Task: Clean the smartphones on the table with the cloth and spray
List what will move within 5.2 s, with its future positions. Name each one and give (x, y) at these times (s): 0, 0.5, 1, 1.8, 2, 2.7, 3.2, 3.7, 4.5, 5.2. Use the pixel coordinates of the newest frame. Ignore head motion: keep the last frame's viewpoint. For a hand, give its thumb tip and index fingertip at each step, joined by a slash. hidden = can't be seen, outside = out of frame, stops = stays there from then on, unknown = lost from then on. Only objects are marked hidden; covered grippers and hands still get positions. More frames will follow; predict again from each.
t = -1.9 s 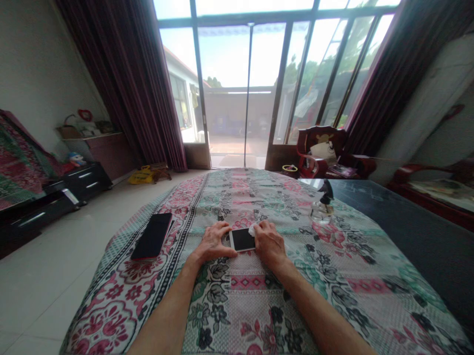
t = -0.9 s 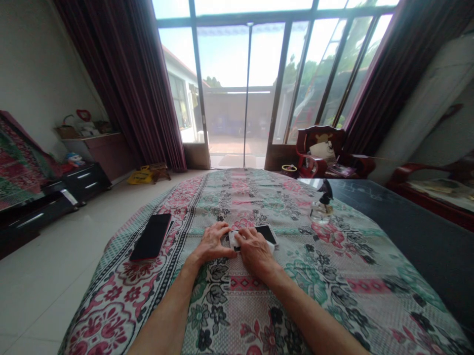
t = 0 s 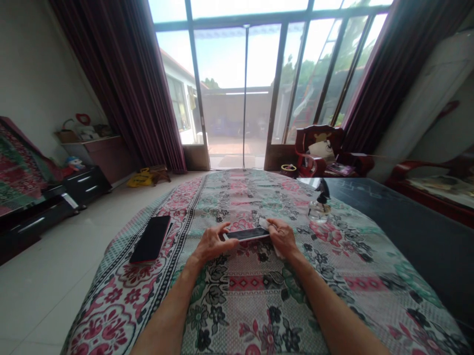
white smartphone: (247, 235) (248, 231) (247, 236) (241, 236) (236, 236) (242, 223) (238, 221) (241, 223) (242, 229) (243, 225)
white cleaning cloth: (265, 225) (265, 224) (270, 236) (268, 231) (267, 232) (270, 232) (266, 233) (266, 236) (277, 253) (276, 253)
left hand: (235, 240)/(230, 223) (248, 234)/(232, 214) (235, 253)/(232, 224) (245, 257)/(248, 225) (255, 251)/(256, 226) (246, 234)/(251, 212) (242, 232)/(246, 209) (243, 235)/(249, 210) (249, 244)/(255, 219) (246, 236)/(251, 212)
right hand: (272, 226)/(264, 221) (271, 225)/(265, 221) (272, 225)/(265, 221) (270, 225)/(264, 222) (271, 225)/(264, 221) (271, 222)/(266, 220) (261, 222)/(256, 221) (259, 225)/(255, 224) stops

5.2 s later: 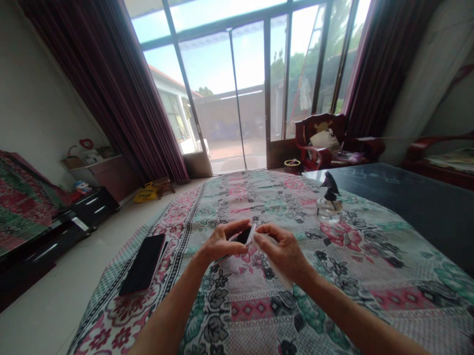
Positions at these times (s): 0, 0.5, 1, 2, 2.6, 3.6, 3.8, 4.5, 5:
white smartphone: (240, 238) (241, 240) (239, 238) (242, 241) (241, 238) (224, 265) (223, 267) (236, 262) (241, 268)
white cleaning cloth: (280, 271) (279, 269) (275, 266) (284, 262) (282, 271) (286, 256) (285, 256) (287, 252) (289, 253)
left hand: (244, 252)/(249, 222) (246, 256)/(251, 224) (242, 251)/(248, 222) (248, 256)/(253, 225) (246, 253)/(250, 223) (244, 243)/(234, 227) (244, 244)/(234, 233) (228, 228)/(219, 238) (228, 275)/(248, 245)
right hand: (258, 236)/(255, 237) (258, 234)/(257, 235) (258, 234)/(257, 235) (266, 226)/(265, 228) (259, 236)/(258, 237) (271, 225)/(269, 228) (271, 225)/(269, 227) (275, 223)/(274, 225) (275, 225)/(274, 227)

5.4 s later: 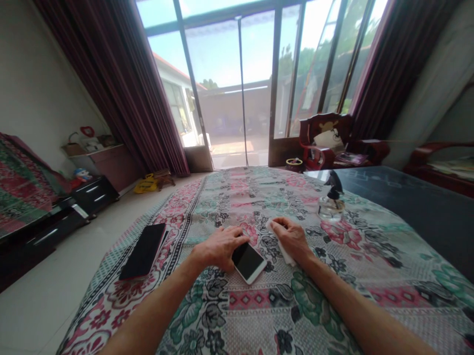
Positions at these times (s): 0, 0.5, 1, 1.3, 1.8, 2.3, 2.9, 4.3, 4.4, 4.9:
white smartphone: (244, 257) (249, 246) (244, 230) (244, 228) (245, 229) (245, 229) (248, 234) (245, 236) (248, 238) (245, 234)
white cleaning cloth: (284, 249) (286, 249) (286, 249) (285, 249) (279, 260) stops
left hand: (233, 268)/(252, 242) (271, 270)/(270, 235) (255, 242)/(255, 216) (253, 237)/(253, 215) (253, 239)/(254, 217) (253, 240)/(255, 219) (257, 246)/(259, 221) (257, 249)/(257, 222) (260, 252)/(261, 224) (255, 246)/(255, 219)
right hand: (273, 222)/(271, 224) (273, 222)/(272, 223) (276, 221)/(272, 222) (274, 219)/(271, 221) (263, 229)/(261, 229) (263, 228)/(261, 229) (268, 223)/(266, 226) (266, 228)/(263, 229) stops

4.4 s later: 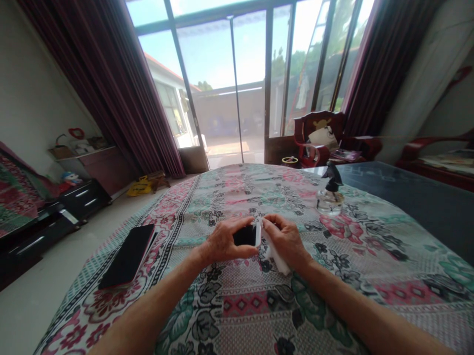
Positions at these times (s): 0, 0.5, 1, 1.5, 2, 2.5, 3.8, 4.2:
left hand: (256, 251)/(256, 220) (251, 244)/(250, 215) (249, 241)/(247, 214) (256, 252)/(254, 221) (251, 248)/(250, 220) (251, 248)/(250, 220) (244, 238)/(250, 212) (243, 238)/(250, 212)
right hand: (263, 221)/(261, 224) (261, 223)/(259, 225) (258, 228)/(255, 231) (262, 224)/(259, 227) (258, 230)/(255, 231) (258, 231)/(255, 231) (265, 216)/(262, 218) (261, 219)/(259, 221)

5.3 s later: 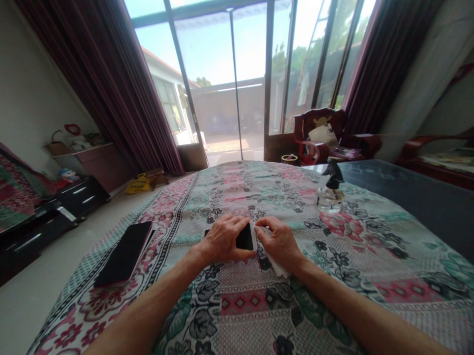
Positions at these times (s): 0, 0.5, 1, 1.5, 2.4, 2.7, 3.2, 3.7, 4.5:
white smartphone: (238, 238) (237, 230) (247, 242) (239, 250) (243, 245) (243, 236) (231, 230) (231, 226) (275, 230)
white cleaning cloth: (276, 264) (275, 265) (277, 250) (267, 242) (283, 236) (283, 269) (268, 276) (263, 292) (277, 292)
left hand: (253, 255)/(252, 223) (250, 242)/(246, 213) (263, 266)/(263, 223) (241, 262)/(245, 223) (236, 264)/(238, 236) (244, 248)/(235, 226) (223, 240)/(227, 223) (219, 236)/(226, 221) (263, 242)/(260, 214)
right hand: (257, 227)/(255, 228) (255, 226)/(252, 228) (265, 214)/(264, 215) (265, 217)/(267, 202) (291, 231)/(275, 223) (294, 262)/(272, 256) (277, 267)/(261, 259) (268, 265)/(256, 254) (306, 226)/(295, 221)

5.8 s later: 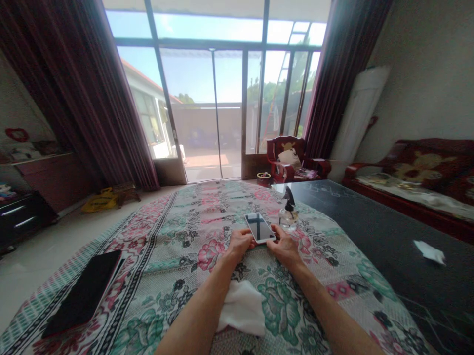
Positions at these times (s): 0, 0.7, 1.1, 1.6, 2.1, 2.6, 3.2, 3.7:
left hand: (257, 238)/(260, 234) (254, 244)/(258, 242) (257, 244)/(260, 245) (256, 245)/(261, 241) (255, 245)/(261, 242) (249, 231)/(250, 228) (223, 236)/(224, 230) (179, 254)/(185, 241)
right hand: (270, 240)/(267, 225) (267, 241)/(267, 230) (267, 241)/(265, 231) (266, 240)/(265, 232) (266, 240)/(266, 229) (271, 237)/(269, 234) (259, 247)/(255, 245) (255, 248)/(255, 245)

